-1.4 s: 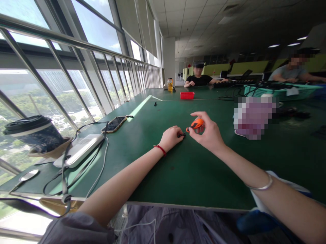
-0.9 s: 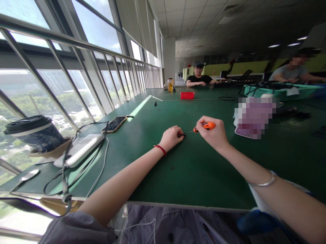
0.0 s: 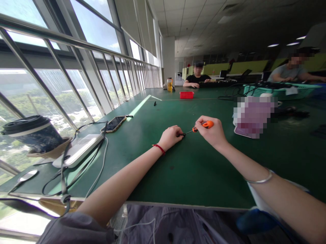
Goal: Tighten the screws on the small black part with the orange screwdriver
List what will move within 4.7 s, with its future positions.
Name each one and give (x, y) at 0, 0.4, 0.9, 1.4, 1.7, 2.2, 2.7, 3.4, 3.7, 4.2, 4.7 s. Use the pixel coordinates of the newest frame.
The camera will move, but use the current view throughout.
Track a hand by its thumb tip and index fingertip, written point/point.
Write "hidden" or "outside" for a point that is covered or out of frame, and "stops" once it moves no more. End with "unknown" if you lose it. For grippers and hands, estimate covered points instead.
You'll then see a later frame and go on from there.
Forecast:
right hand: (196, 124)/(197, 129) (195, 123)/(201, 122) (194, 125)/(197, 118) (193, 124)/(197, 115) (193, 124)/(195, 118) (193, 124)/(197, 113) (192, 124)/(196, 115) (193, 124)/(194, 120) (191, 123)/(196, 116) (191, 123)/(197, 115) (192, 123)/(194, 122)

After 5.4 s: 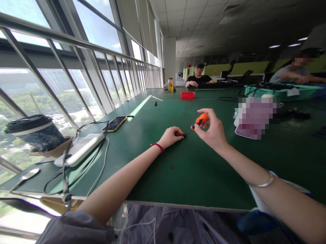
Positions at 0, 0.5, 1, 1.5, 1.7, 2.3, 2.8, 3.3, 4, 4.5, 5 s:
right hand: (195, 125)/(198, 115) (194, 125)/(199, 113) (193, 124)/(199, 115) (193, 123)/(198, 117) (196, 123)/(199, 112) (192, 124)/(202, 109) (193, 123)/(198, 119) (194, 122)/(198, 120) (193, 123)/(199, 115) (194, 122)/(197, 119) (194, 123)/(196, 119)

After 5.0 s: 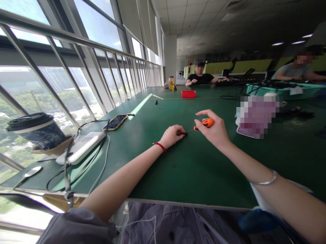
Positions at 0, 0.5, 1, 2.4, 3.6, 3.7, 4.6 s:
orange and black screwdriver: (200, 125) (199, 123) (199, 123) (199, 123) (193, 131) stops
right hand: (195, 122)/(197, 118) (196, 123)/(200, 111) (195, 123)/(198, 114) (195, 124)/(199, 113) (191, 135)/(189, 134) stops

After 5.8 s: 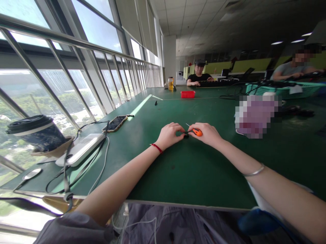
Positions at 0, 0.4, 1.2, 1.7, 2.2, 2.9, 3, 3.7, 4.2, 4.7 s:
orange and black screwdriver: (194, 130) (196, 127) (196, 128) (196, 129) (195, 130) (195, 129) (197, 127) (199, 122) stops
small black part: (185, 136) (186, 136) (131, 124) (131, 128) (131, 128) (133, 128) (139, 128) (183, 136) stops
left hand: (183, 135)/(183, 134) (185, 137)/(184, 136) (132, 125)/(130, 126) (130, 127)/(128, 127) (132, 128)/(130, 128) (134, 128)/(132, 128) (141, 128)/(138, 128) (183, 138)/(182, 135) (183, 138)/(182, 137) (183, 138)/(181, 138)
right hand: (190, 133)/(189, 132) (191, 131)/(190, 130) (192, 131)/(190, 132) (191, 133)/(190, 133) (191, 134)/(190, 133) (189, 131)/(190, 133) (190, 128)/(191, 130) (194, 120)/(200, 123) (193, 122)/(198, 125) (193, 122)/(198, 125)

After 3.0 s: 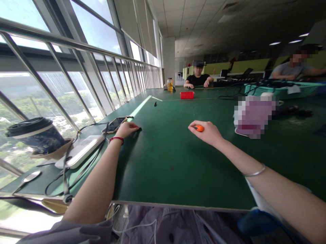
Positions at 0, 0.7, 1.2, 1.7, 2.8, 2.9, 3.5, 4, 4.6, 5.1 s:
small black part: (139, 129) (182, 137) stops
left hand: (140, 129)/(138, 129) (182, 139)/(182, 136) (182, 139)/(182, 138) stops
right hand: (189, 129)/(190, 131) (193, 121)/(199, 124) (192, 123)/(197, 126) (192, 123)/(197, 126) (191, 125)/(196, 118) (191, 124)/(194, 123) (192, 126)/(193, 118) (190, 128)/(191, 119) (191, 127)/(195, 114) (191, 127)/(197, 111)

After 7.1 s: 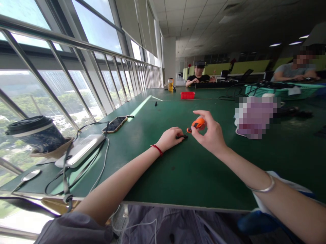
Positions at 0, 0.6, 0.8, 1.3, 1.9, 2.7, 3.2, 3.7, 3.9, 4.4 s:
orange and black screwdriver: (194, 126) (196, 127) (196, 130) (194, 130) (186, 152) (200, 121) (198, 122) (197, 123) (198, 124) (198, 127)
right hand: (192, 128)/(193, 115) (191, 126)/(196, 112) (191, 125)/(191, 124) (189, 127)/(190, 125) (181, 142)/(184, 136) (198, 119)/(202, 119) (195, 121)/(199, 120) (194, 121)/(198, 121) (195, 120)/(199, 123) (193, 122)/(196, 120)

